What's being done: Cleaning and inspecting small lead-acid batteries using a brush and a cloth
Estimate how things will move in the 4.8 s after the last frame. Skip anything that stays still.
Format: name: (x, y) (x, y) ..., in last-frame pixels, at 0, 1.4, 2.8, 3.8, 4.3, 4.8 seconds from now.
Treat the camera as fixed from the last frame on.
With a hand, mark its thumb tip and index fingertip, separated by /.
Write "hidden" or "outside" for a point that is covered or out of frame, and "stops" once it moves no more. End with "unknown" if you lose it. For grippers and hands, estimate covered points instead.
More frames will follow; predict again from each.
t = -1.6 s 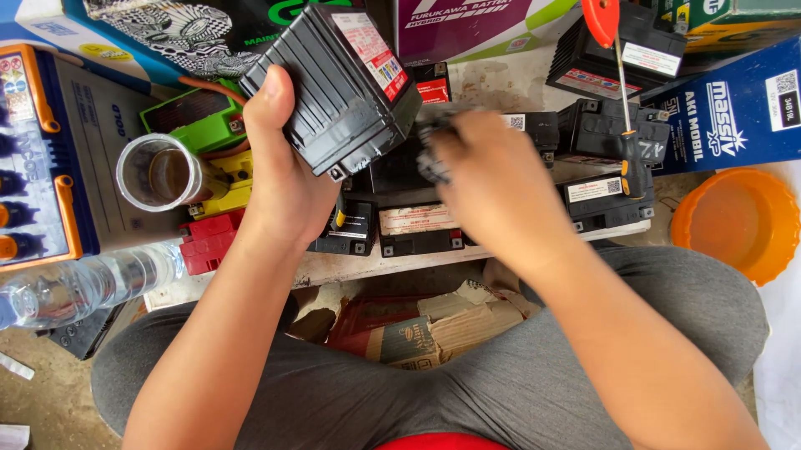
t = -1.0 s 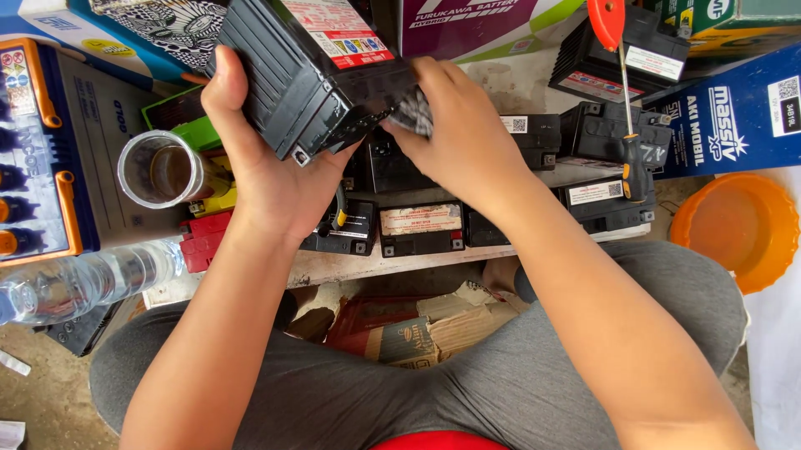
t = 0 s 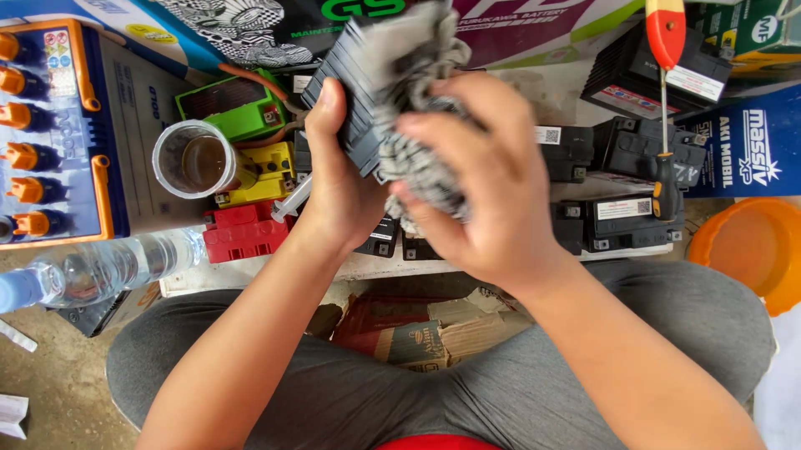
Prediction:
small black Yuasa battery: (360, 98) (460, 137) (435, 115) (466, 146) (452, 143) (442, 129)
black-and-white checked cloth: (419, 119) (535, 161) (503, 151) (529, 159) (508, 161) (488, 193)
left hand: (324, 82)/(415, 56) (445, 141)/(460, 134) (421, 113)/(431, 107) (468, 169)/(445, 63) (451, 167)/(447, 94) (435, 174)/(421, 81)
right hand: (399, 185)/(412, 122) (501, 156)/(514, 82) (484, 152)/(501, 104) (478, 208)/(491, 89) (466, 203)/(491, 133) (458, 227)/(470, 167)

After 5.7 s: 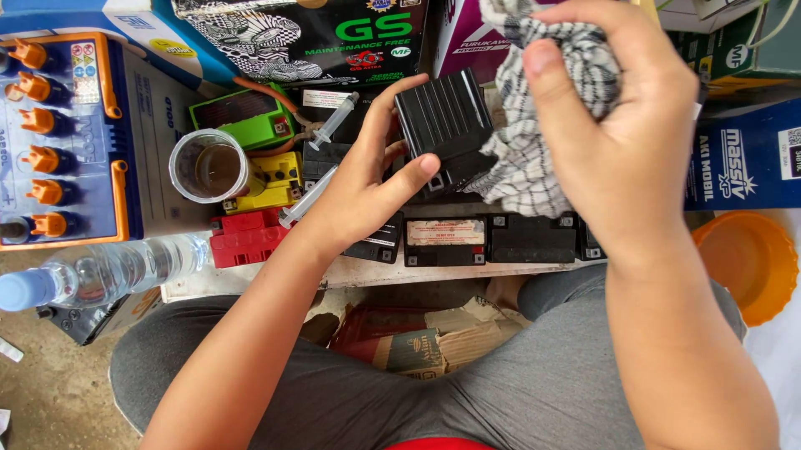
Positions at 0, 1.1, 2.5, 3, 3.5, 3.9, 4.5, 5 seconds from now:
small black Yuasa battery: (444, 129) (453, 138) (454, 166) (454, 142) (419, 116) (447, 157) (425, 162) (408, 172)
black-and-white checked cloth: (544, 119) (637, 104) (460, 53) (513, 191) (490, 162) (528, 166) (511, 115) (467, 128)
left hand: (431, 154)/(421, 83) (445, 191)/(437, 99) (438, 205)/(432, 110) (444, 203)/(432, 113) (406, 143)/(392, 116) (421, 160)/(407, 130) (391, 147)/(417, 114) (383, 162)/(398, 121)
right hand: (538, 40)/(544, 18) (593, 113)/(745, 12) (464, 82)/(470, 7) (513, 234)/(507, 169) (444, 208)/(498, 101) (486, 184)/(493, 123) (483, 105)/(538, 72) (440, 135)/(483, 94)

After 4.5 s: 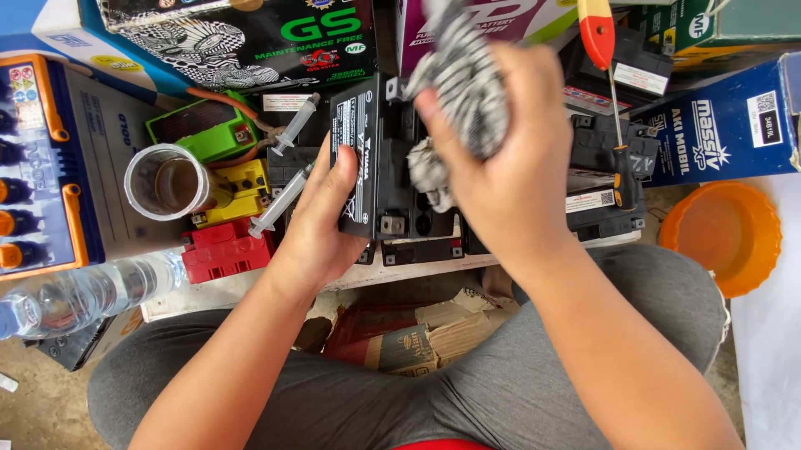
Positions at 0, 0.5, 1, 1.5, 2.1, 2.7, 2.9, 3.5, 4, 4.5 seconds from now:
small black Yuasa battery: (386, 160) (371, 172) (386, 184) (366, 173) (371, 179) (385, 188) (371, 197) (363, 161) (396, 189) (330, 134)
black-and-white checked cloth: (458, 106) (418, 123) (430, 110) (408, 154) (436, 113) (417, 110) (388, 165) (381, 192) (434, 95) (402, 230)
left hand: (347, 148)/(375, 112) (341, 164)/(358, 120) (345, 167)/(371, 133) (325, 156)/(368, 134) (319, 169)/(380, 156) (342, 173)/(376, 148) (338, 169)/(369, 143) (346, 183)/(342, 142) (360, 177)/(383, 141) (272, 135)/(337, 131)
right hand: (429, 98)/(480, 60) (391, 133)/(430, 87) (401, 121)/(449, 84) (382, 175)/(422, 142) (408, 115)/(456, 104) (394, 111)/(437, 85) (368, 178)/(402, 138) (365, 207)/(391, 165) (411, 95)/(447, 58) (380, 269)/(366, 210)

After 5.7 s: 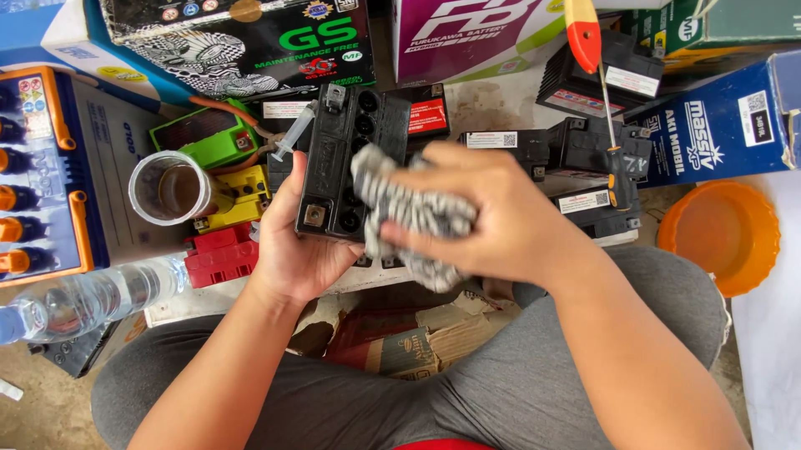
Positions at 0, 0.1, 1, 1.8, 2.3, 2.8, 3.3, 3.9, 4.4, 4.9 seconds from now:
small black Yuasa battery: (350, 162) (358, 174) (369, 156) (343, 157) (337, 156) (328, 153) (321, 147) (340, 142) (375, 161) (390, 158)
black-and-white checked cloth: (413, 215) (429, 160) (389, 227) (387, 216) (382, 199) (373, 201) (387, 222) (521, 183) (507, 164) (542, 156)
left hand: (299, 158)/(364, 152) (310, 163)/(378, 157) (322, 158)/(376, 181) (331, 168)/(296, 116) (328, 169)/(289, 115) (323, 167)/(286, 111) (307, 155)/(268, 101) (287, 143)/(317, 114) (328, 157)/(367, 134) (319, 168)/(327, 136)
right hand: (392, 245)/(381, 186) (403, 180)/(406, 127) (382, 259)/(362, 199) (389, 276)/(374, 173) (374, 252)/(369, 157) (369, 252)/(360, 156) (385, 269)/(372, 180) (499, 187)/(521, 135) (479, 177)/(506, 118) (394, 220)/(451, 94)

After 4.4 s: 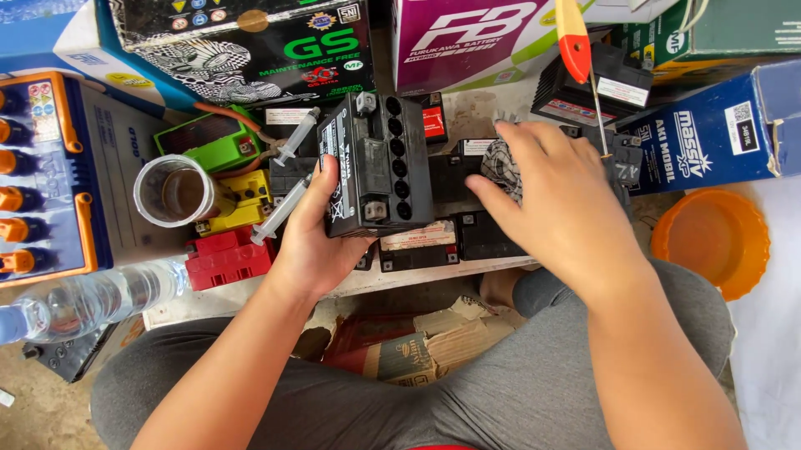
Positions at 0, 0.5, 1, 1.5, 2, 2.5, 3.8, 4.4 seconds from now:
small black Yuasa battery: (376, 165) (390, 162) (432, 151) (428, 165) (434, 169) (429, 171) (428, 164) (430, 162)
black-and-white checked cloth: (503, 169) (562, 152) stops
black battery cap strip: hidden hidden (318, 220) (318, 220) (312, 190) (281, 183) (425, 155) (428, 157)
left hand: (330, 161)/(368, 139) (322, 171)/(329, 141) (293, 160)/(289, 123) (323, 197)/(321, 156) (323, 191)/(328, 160) (266, 183)/(255, 152) (383, 161)/(385, 144) (389, 157)/(388, 123)
right hand: (476, 181)/(501, 125) (394, 221)/(449, 101) (431, 197)/(468, 100) (434, 215)/(456, 116) (441, 223)/(461, 100) (436, 223)/(462, 107) (454, 189)/(446, 149) (456, 176)/(448, 155)

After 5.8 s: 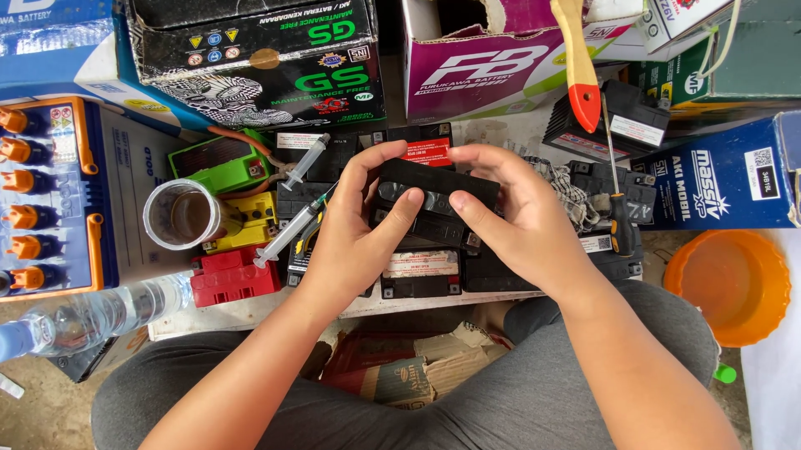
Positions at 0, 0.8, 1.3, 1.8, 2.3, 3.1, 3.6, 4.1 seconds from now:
left hand: (414, 193)/(405, 149) (422, 186)/(403, 140) (427, 187)/(403, 140) (412, 184)/(408, 145) (434, 188)/(408, 142) (430, 191)/(412, 154) (403, 184)/(410, 154) (396, 181)/(412, 151)
right hand: (456, 196)/(452, 153) (445, 203)/(446, 154) (442, 200)/(447, 142) (443, 203)/(443, 146) (442, 206)/(442, 147) (466, 202)/(446, 163) stops

